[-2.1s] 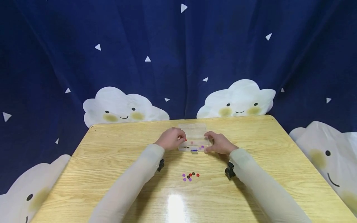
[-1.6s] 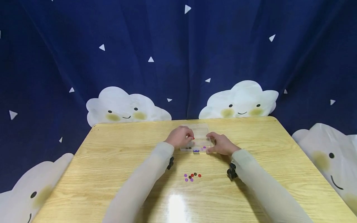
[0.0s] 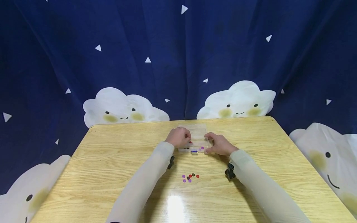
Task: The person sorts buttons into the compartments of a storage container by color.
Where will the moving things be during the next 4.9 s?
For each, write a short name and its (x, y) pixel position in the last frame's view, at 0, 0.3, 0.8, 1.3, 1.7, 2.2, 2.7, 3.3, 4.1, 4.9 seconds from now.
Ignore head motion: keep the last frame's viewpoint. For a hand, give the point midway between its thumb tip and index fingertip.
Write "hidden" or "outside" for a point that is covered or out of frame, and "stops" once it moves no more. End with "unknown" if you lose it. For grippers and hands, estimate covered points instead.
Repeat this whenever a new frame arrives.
left hand: (191, 138) (190, 139) (196, 143) (195, 150) (193, 162) (189, 174) (186, 176) (186, 176) (185, 177) (183, 171)

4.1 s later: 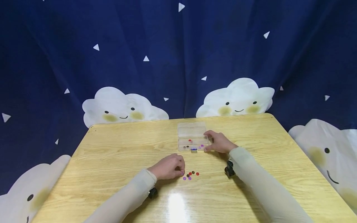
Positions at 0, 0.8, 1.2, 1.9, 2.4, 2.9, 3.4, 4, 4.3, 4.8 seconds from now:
purple button: (184, 173) (181, 169) (180, 161) (180, 152) (183, 147) (182, 143) (190, 141) (197, 141) (199, 141) (200, 143)
left hand: (184, 175) (183, 169) (182, 162) (182, 152) (185, 147) (183, 142) (191, 141) (198, 140) (200, 141) (201, 142)

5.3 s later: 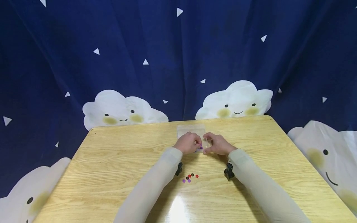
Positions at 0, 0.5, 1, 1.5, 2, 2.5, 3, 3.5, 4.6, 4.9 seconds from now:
left hand: (201, 145) (202, 145) (196, 147) (195, 157) (185, 163) (184, 167) (186, 173) (186, 179) stops

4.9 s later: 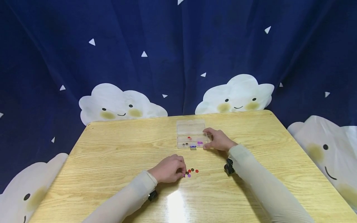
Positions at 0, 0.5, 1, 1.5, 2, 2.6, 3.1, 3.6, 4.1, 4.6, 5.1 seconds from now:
purple button: (184, 175) (184, 175) (182, 170) (179, 159) (176, 152) (178, 146) (184, 141) (192, 138) (198, 140) stops
left hand: (184, 176) (185, 175) (184, 169) (179, 158) (177, 152) (178, 146) (184, 142) (192, 138) (197, 139) (200, 139) (200, 138)

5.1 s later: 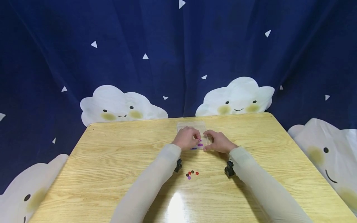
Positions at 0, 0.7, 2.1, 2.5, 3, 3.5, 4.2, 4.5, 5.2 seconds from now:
left hand: (201, 140) (201, 142) (199, 147) (198, 158) (199, 169) (200, 171) stops

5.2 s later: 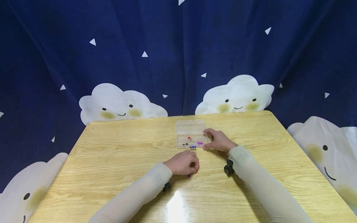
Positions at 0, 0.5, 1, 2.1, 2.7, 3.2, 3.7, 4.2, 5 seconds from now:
red button: (197, 171) (197, 171) (197, 171) (189, 163) (178, 159) (174, 152) (177, 140) (176, 138) (181, 134)
left hand: (198, 172) (198, 172) (198, 171) (190, 163) (179, 159) (175, 151) (177, 140) (177, 138) (183, 135)

